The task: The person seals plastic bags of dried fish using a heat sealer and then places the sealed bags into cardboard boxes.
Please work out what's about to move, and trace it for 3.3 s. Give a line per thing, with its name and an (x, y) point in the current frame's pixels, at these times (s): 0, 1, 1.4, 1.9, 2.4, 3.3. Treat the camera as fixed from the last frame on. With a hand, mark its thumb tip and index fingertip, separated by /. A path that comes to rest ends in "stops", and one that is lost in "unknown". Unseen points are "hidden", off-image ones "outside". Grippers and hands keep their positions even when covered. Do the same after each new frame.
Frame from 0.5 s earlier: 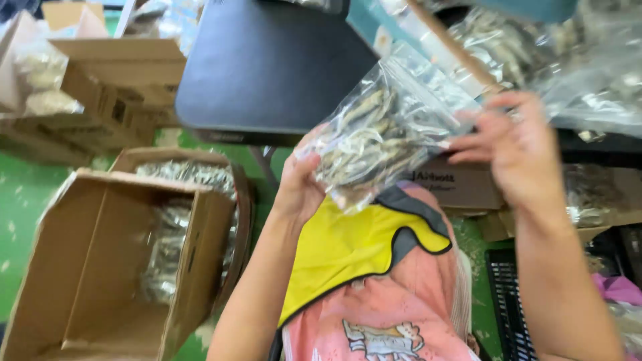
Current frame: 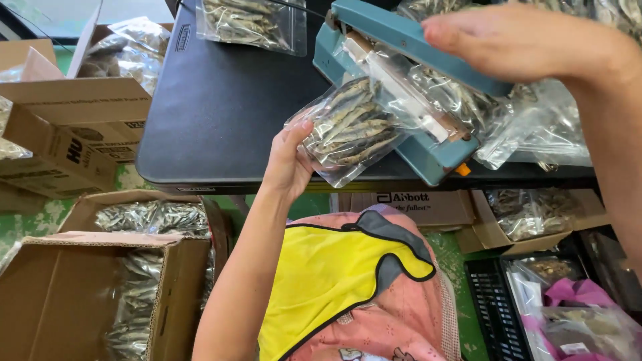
clear bag of dried fish: (359, 120) (354, 121) (354, 119) (356, 123) (355, 124) (369, 154)
teal heat sealer lever: (416, 42) (402, 68) (403, 68) (393, 62) (391, 56) (450, 46)
left hand: (312, 121)/(323, 110) (313, 120)/(323, 109) (313, 119)/(323, 108) (309, 123)/(320, 113) (309, 126)/(317, 118) (311, 167)/(324, 136)
right hand: (427, 40)/(424, 29) (426, 90)/(428, 51) (424, 91)/(426, 54) (430, 97)/(427, 61) (431, 102)/(425, 63) (494, 76)/(504, 36)

